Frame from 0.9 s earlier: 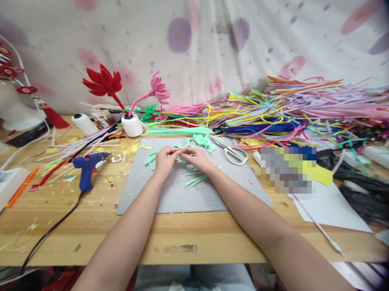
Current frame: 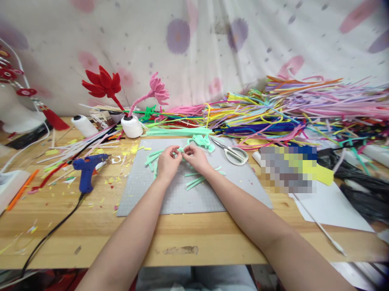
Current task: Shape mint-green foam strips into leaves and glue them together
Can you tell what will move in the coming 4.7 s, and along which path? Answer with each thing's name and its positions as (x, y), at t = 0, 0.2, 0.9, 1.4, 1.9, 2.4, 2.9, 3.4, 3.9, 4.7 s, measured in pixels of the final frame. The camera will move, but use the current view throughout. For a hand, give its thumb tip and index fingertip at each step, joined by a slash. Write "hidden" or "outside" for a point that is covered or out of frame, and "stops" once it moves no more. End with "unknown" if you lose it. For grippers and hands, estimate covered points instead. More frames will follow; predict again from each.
left hand: (180, 153)/(179, 147) (180, 153)/(180, 147) (174, 152)/(176, 146) (180, 153)/(180, 148) (179, 150)/(179, 145) (181, 150)/(181, 155) (174, 146)/(178, 145) (178, 151)/(177, 148) (179, 151)/(179, 151) (177, 149)/(178, 147)
right hand: (182, 155)/(183, 153) (181, 154)/(182, 154) (181, 155)/(180, 154) (181, 154)/(181, 155) (179, 153)/(179, 154) (178, 160)/(177, 165) (180, 155)/(179, 160) (182, 156)/(181, 160) stops

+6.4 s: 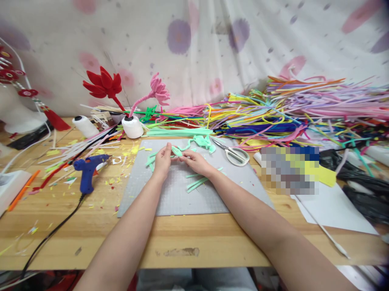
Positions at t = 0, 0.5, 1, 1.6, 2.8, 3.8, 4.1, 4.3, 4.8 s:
mint-green pipe-cleaner leaf: (176, 151) (177, 153) (179, 154) (181, 159) (180, 159) (176, 153) stops
left hand: (174, 145)/(177, 148) (177, 148)/(178, 153) (177, 149)/(177, 151) (181, 150)/(184, 152) (180, 150)/(181, 152) (172, 144)/(175, 148) (179, 148)/(179, 150) (178, 148)/(179, 148) (175, 150)/(177, 149)
right hand: (180, 158)/(179, 162) (180, 158)/(180, 163) (180, 158)/(180, 160) (182, 153)/(180, 153) (182, 154)/(181, 156) (176, 160)/(177, 162) stops

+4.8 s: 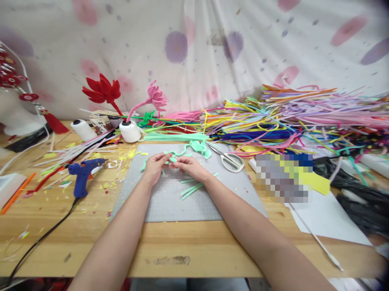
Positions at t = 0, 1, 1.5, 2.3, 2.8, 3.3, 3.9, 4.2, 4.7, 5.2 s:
mint-green pipe-cleaner leaf: (173, 159) (179, 145) hidden hidden hidden hidden hidden hidden hidden hidden
curved mint-green pipe-cleaner piece: hidden (168, 159) (170, 158) (160, 150) (159, 157) (166, 157) (167, 152) (165, 152) (164, 152) (161, 145)
left hand: (170, 155)/(172, 154) (156, 153)/(158, 156) (170, 161)/(168, 158) (159, 155)/(158, 150) (161, 158)/(157, 153) (162, 159)/(159, 151) (176, 163)/(175, 157) (169, 161)/(169, 159) (168, 158)/(166, 159) (163, 153)/(162, 154)
right hand: (174, 164)/(172, 167) (182, 151)/(183, 150) (190, 159)/(188, 153) (191, 147)/(185, 136) (191, 153)/(187, 151) (201, 151)/(195, 148) (189, 154)/(187, 150) (188, 154)/(182, 150) (174, 154)/(177, 151) (181, 151)/(182, 150)

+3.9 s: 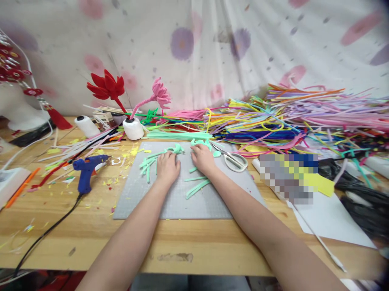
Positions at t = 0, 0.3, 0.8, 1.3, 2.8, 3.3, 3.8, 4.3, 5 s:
curved mint-green pipe-cleaner piece: (170, 150) (168, 150) (168, 150) (165, 142) (177, 151) stops
short mint-green pipe-cleaner strip: (193, 170) (193, 170) hidden hidden (191, 162) (184, 163) stops
left hand: (179, 161)/(178, 155) (172, 159)/(172, 157) (172, 156)/(170, 157) (167, 151)/(165, 152) (162, 158)/(163, 157) (178, 164)/(180, 162) (179, 162)/(180, 160) (184, 162)/(183, 159) (184, 162)/(186, 160)
right hand: (192, 153)/(190, 148) (192, 152)/(186, 148) (177, 152)/(180, 149) (185, 149)/(185, 149) (196, 163)/(193, 161) (188, 163)/(188, 162) (189, 165)/(189, 164) (190, 163)/(190, 163) (188, 160)/(191, 158)

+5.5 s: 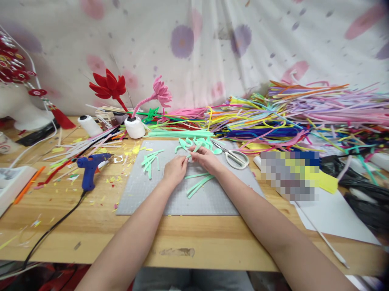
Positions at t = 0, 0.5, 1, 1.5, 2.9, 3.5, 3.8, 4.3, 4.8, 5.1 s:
short mint-green pipe-cleaner strip: (191, 154) (197, 154) (201, 155) (197, 144) (185, 163) (185, 157) (188, 157) (188, 153) (190, 151) (180, 152)
left hand: (187, 159)/(189, 162) (192, 162)/(193, 165) (198, 165)/(197, 170) (174, 152)/(177, 155) (189, 158)/(193, 162) (187, 158)/(188, 161) (190, 158)/(192, 162) (188, 156)/(187, 159) (188, 159)/(189, 162) (181, 154)/(182, 156)
right hand: (193, 153)/(191, 151) (203, 138)/(202, 146) (203, 139)/(205, 146) (203, 137)/(201, 139) (191, 148)/(195, 154) (189, 156)/(187, 154) (189, 157)/(188, 157) (186, 152)/(188, 155) (185, 154)/(190, 156) (201, 140)/(202, 130)

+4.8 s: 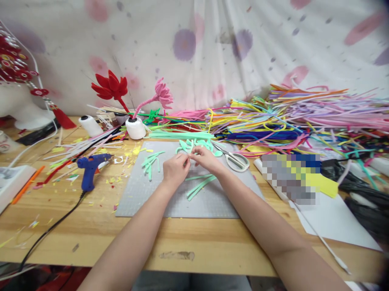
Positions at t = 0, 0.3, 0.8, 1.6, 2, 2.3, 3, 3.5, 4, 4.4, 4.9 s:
short mint-green pipe-cleaner strip: (190, 153) (180, 154) (184, 161) (186, 155) (188, 159) (190, 157) (184, 160) (180, 159) (183, 151) stops
left hand: (189, 161)/(189, 164) (181, 156)/(182, 158) (186, 161)/(187, 162) (188, 159)/(188, 162) (191, 160)/(190, 161) (190, 163)/(190, 166) (188, 155)/(186, 157) (181, 149)/(181, 153) (181, 153)/(182, 153) (188, 158)/(191, 164) (182, 151)/(182, 148)
right hand: (186, 156)/(190, 158) (201, 142)/(203, 132) (187, 157)/(188, 157) (198, 150)/(195, 149) (191, 156)/(192, 158) (191, 158)/(193, 161) (188, 153)/(188, 156) (180, 158)/(177, 162) (188, 152)/(187, 155) (186, 152)/(183, 154) (186, 152)/(186, 159)

